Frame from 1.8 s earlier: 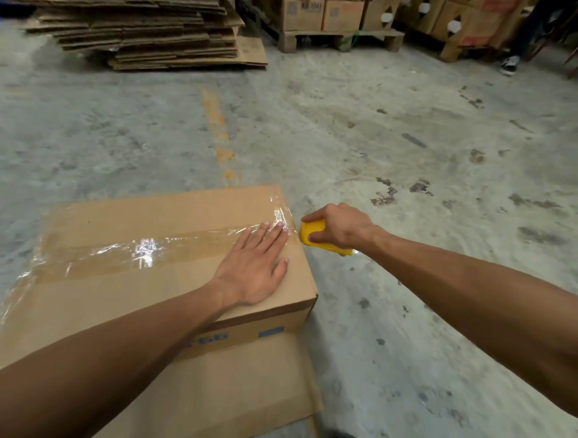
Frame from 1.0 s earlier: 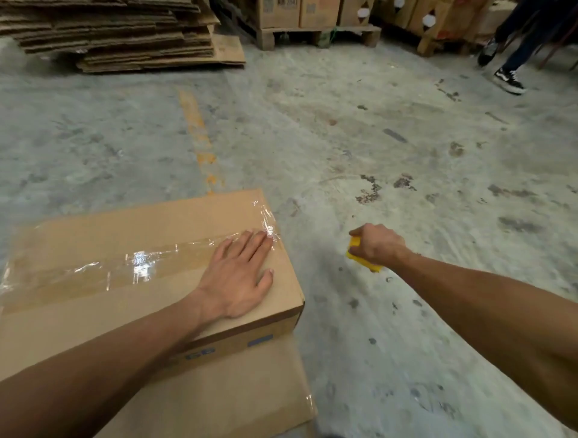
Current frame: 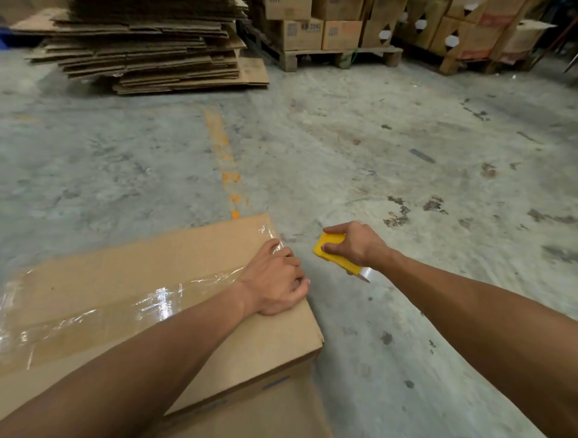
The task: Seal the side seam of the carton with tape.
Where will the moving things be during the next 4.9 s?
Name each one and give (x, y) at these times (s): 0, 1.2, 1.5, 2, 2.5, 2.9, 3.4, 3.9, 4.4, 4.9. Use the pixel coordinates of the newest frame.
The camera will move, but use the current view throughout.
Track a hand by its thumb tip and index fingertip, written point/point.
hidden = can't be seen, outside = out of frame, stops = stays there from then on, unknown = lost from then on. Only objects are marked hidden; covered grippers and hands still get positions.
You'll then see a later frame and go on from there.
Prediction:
brown cardboard carton: (167, 312) (162, 326) stops
yellow tape dispenser: (340, 255) (312, 207) (314, 206) (317, 207) (309, 221) (297, 248) (314, 274) (270, 263) (267, 266) (263, 262)
left hand: (310, 278)/(292, 286) (243, 170)/(254, 213) (254, 181)/(259, 216) (243, 196)/(269, 216) (258, 230)/(262, 234) (239, 256)/(240, 255) (216, 225)/(216, 229) (241, 202)/(243, 208) (242, 205)/(247, 209) (243, 197)/(246, 202)
right hand: (322, 244)/(324, 229) (304, 161)/(276, 178) (304, 164)/(269, 170) (309, 167)/(273, 166) (307, 183)/(273, 180) (285, 221)/(260, 212) (298, 251)/(283, 238) (256, 240)/(262, 218) stops

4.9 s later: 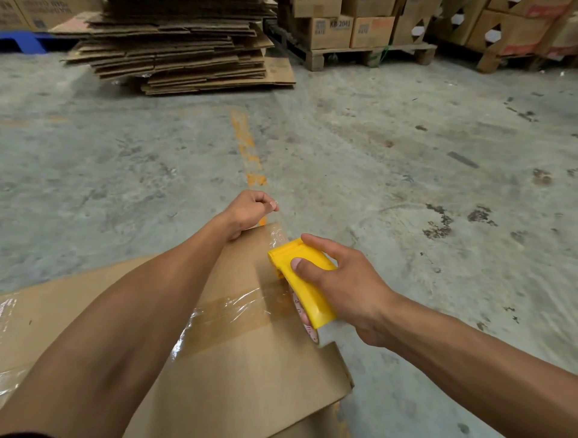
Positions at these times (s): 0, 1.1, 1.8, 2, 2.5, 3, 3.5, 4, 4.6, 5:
brown cardboard carton: (185, 339) (185, 339) (178, 338) (179, 336) (172, 340) (172, 334) (172, 311) (169, 316) (167, 315) (175, 309)
yellow tape dispenser: (304, 284) (310, 300) (307, 300) (308, 298) (353, 386) (367, 415) (351, 360) (380, 415) outside (405, 410)
left hand: (274, 203)/(277, 209) (263, 194)/(275, 202) (277, 252)/(300, 243) (270, 246)/(295, 242) (276, 249)/(295, 240) (316, 320)/(331, 287) (299, 270)/(312, 244) (314, 302)/(323, 273) (324, 327)/(325, 276) (333, 325)/(323, 270)
right hand: (294, 255)/(301, 228) (294, 270)/(300, 242) (292, 268)/(296, 246) (287, 263)/(294, 244) (331, 346)/(333, 313) (343, 372)/(344, 334) (336, 333)/(337, 298) (357, 375)/(354, 342) (365, 396)/(373, 413) (373, 373)/(371, 357)

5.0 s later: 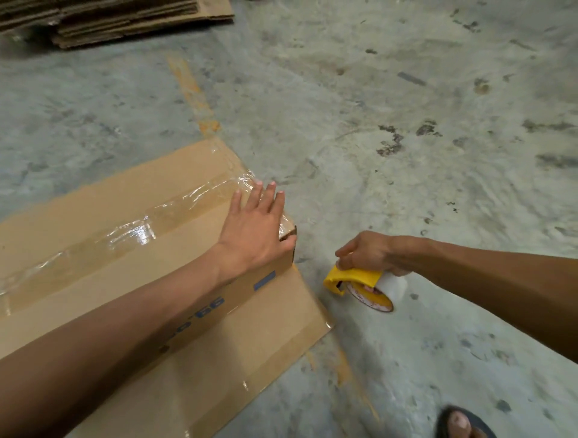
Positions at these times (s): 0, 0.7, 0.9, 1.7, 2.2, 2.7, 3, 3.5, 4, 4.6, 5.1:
brown cardboard carton: (154, 262) (133, 261) (130, 257) (126, 258) (141, 246) (135, 256) (129, 266) (147, 287) (256, 244) (333, 223) (326, 227)
yellow tape dispenser: (363, 286) (369, 262) (363, 249) (335, 207) (333, 211) (316, 202) (271, 173) (172, 203) (198, 193) (282, 157) (353, 162)
left hand: (295, 233)/(281, 188) (303, 215)/(302, 210) (268, 188)/(267, 179) (248, 178)/(246, 163) (245, 160)/(239, 152) (240, 158)/(243, 149) (206, 197)/(211, 173) (5, 297)/(7, 265) (172, 245)/(161, 217) (298, 222)/(306, 220) (258, 147)/(287, 181)
right hand: (335, 264)/(334, 255) (342, 242)/(343, 229) (337, 227)/(338, 216) (316, 182)/(319, 171) (313, 186)/(315, 175) (304, 181)/(306, 167) (259, 156)/(263, 135) (144, 182)/(140, 152) (170, 173)/(173, 144) (270, 121)/(251, 110) (337, 117)/(295, 121)

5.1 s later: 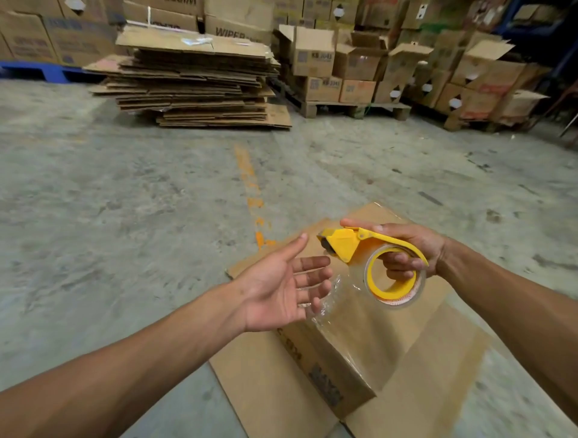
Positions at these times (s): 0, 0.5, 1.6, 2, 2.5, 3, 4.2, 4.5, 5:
brown cardboard carton: (357, 312) (357, 312) (357, 312) (357, 312) (357, 312) (358, 300) (365, 309) (363, 306) (370, 310)
yellow tape dispenser: (379, 262) (385, 268) (341, 304) (327, 299) (321, 300) (323, 302) (373, 359) (399, 380) (429, 413)
left hand: (314, 237)/(329, 265) (331, 273)/(335, 276) (267, 256)/(267, 255) (264, 252)/(262, 254) (260, 257)/(256, 256) (266, 268)/(280, 251) (326, 298)/(330, 273) (324, 300)/(333, 278) (385, 338)/(395, 312)
right hand: (373, 230)/(341, 224) (379, 238)/(345, 231) (323, 283)/(316, 263) (310, 277)/(304, 260) (303, 276)/(299, 260) (306, 279)/(302, 263) (354, 330)/(345, 309) (379, 348)/(365, 323) (405, 378)/(393, 351)

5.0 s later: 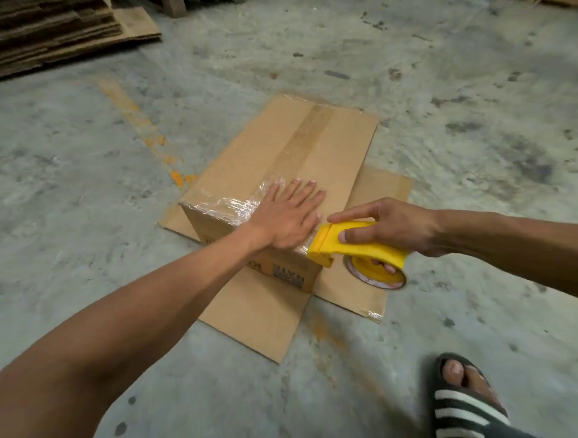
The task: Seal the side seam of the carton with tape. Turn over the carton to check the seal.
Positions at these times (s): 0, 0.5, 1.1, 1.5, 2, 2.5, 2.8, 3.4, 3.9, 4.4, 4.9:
brown cardboard carton: (289, 190) (268, 186) (272, 187) (270, 185) (258, 198) (228, 207) (226, 199) (214, 202) (216, 202) (162, 87) (179, 163)
yellow tape dispenser: (361, 251) (320, 257) (337, 274) (356, 328) (343, 358) (262, 382) (274, 374) stops
left hand: (320, 214)/(323, 189) (262, 204)/(272, 182) (263, 204)/(273, 182) (302, 234)/(295, 201) (214, 269)/(230, 240) (117, 266)/(85, 246) (109, 254)/(99, 239) (95, 242)/(73, 236) (98, 209)/(69, 203) outside (102, 267)/outside
right hand: (338, 234)/(324, 219) (296, 238)/(286, 219) (318, 246)/(313, 249) (331, 308)/(325, 318) (318, 359)/(293, 347) (294, 378)/(248, 402) (277, 351)/(253, 346) (275, 167)/(285, 149) (267, 151)/(283, 130) (258, 64)/(284, 23) (280, 165)/(289, 114)

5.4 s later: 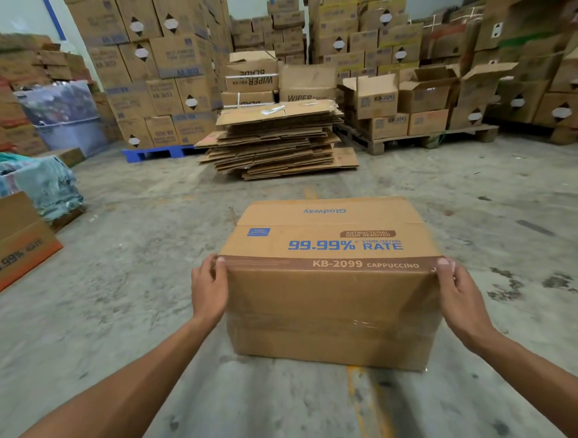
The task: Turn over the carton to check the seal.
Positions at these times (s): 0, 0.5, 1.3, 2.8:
brown cardboard carton: (332, 275) (338, 276) (331, 255) (296, 283)
left hand: (219, 259)/(218, 256) (234, 248)/(222, 251) (241, 251)/(222, 232) (236, 356)/(209, 347)
right hand: (442, 259)/(431, 261) (423, 246)/(427, 253) (414, 245)/(416, 224) (363, 320)/(374, 318)

